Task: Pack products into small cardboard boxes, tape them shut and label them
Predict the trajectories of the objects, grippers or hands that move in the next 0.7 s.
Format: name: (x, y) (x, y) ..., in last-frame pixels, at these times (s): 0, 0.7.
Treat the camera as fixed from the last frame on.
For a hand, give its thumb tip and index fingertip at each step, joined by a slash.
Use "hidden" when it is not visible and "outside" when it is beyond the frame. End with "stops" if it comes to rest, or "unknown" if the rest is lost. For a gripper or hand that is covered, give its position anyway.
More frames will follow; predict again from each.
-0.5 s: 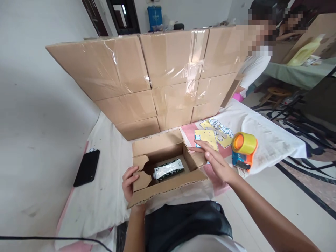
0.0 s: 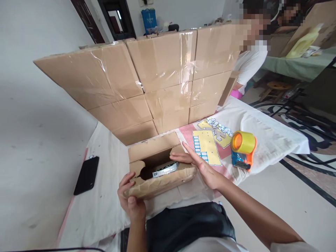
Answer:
left hand: (132, 194)/(134, 184) (133, 186)/(132, 175)
right hand: (202, 166)/(183, 143) (188, 152)/(181, 144)

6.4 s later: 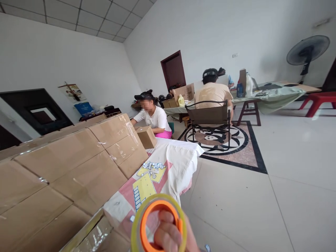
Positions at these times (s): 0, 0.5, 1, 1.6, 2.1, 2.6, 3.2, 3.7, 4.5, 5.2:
small cardboard box: (100, 239) (100, 239) (100, 239) (100, 239) (100, 239) outside outside outside stops
tape dispenser with yellow roll: (159, 228) (166, 171) (161, 170) stops
right hand: (184, 201)/(175, 235) (163, 159)/(162, 166) (158, 164)/(159, 162) outside (48, 249)/outside (84, 228)/(83, 224) (146, 190)/(148, 183) (148, 193)/(150, 187) (151, 190)/(152, 186) (152, 190)/(152, 188)

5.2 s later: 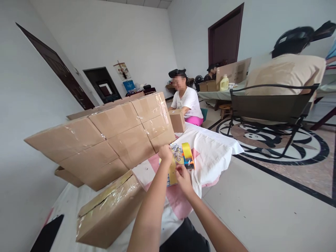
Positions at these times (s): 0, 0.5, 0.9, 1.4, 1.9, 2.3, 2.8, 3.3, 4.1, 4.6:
yellow sheet of blue-edged labels: (172, 173) (172, 173) (171, 173) (169, 175) (161, 173) (163, 167) (170, 167) (167, 169) (165, 172) (171, 169)
small white label sticker: hidden hidden hidden hidden hidden hidden hidden hidden (132, 190) (148, 184)
left hand: (172, 149)/(168, 149) (173, 148)/(170, 147) (172, 152)/(168, 150) (169, 157)/(165, 157) (156, 155)/(157, 156) (154, 180)/(150, 173) (154, 184)/(159, 178) (151, 185)/(154, 181) (134, 185)/(136, 183) (144, 186)/(146, 184)
right hand: (176, 171)/(176, 169) (175, 171)/(175, 170) (176, 171)/(175, 170) (175, 172)/(176, 169) (166, 182)/(165, 179) (164, 180)/(165, 172) (157, 185)/(157, 182) (156, 187)/(156, 182) (169, 175)/(170, 163) (149, 185)/(148, 182)

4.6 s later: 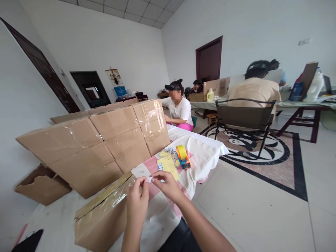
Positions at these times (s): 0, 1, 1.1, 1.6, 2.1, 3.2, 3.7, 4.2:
small cardboard box: (104, 213) (112, 208) (113, 208) (113, 207) (113, 206) (154, 182) (195, 136) (170, 126)
small white label sticker: (150, 179) (146, 185) (143, 188) hidden hidden hidden hidden hidden
left hand: (146, 180)/(148, 180) (134, 195)/(125, 181) (134, 195)/(126, 181) stops
right hand: (151, 179)/(150, 177) (147, 185)/(145, 186) (145, 190)/(143, 190) (149, 185)/(141, 185) (149, 189)/(141, 186) (173, 191)/(180, 162) (196, 142)/(210, 132) (169, 135)/(173, 127)

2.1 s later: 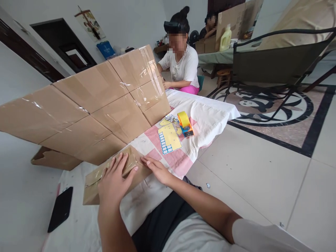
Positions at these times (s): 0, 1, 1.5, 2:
small cardboard box: (117, 176) (153, 153) (199, 98) (164, 88)
right hand: (148, 161)/(141, 158) (173, 164)/(181, 133) (202, 108)/(221, 93) (169, 102)/(173, 91)

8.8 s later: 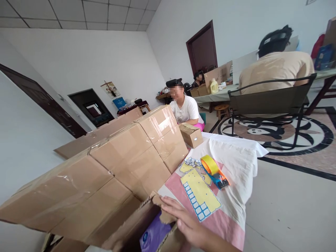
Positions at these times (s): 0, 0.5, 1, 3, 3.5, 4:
tape dispenser with yellow roll: (214, 172) (214, 172) (214, 172) (215, 182) outside (206, 238)
small cardboard box with purple product: (147, 230) (150, 237) (148, 246) hidden outside outside
right hand: (177, 221)/(163, 207) (171, 217)/(162, 213) (170, 213)/(162, 198) (210, 181)/(207, 179) outside/(196, 247) (214, 228)/(195, 215)

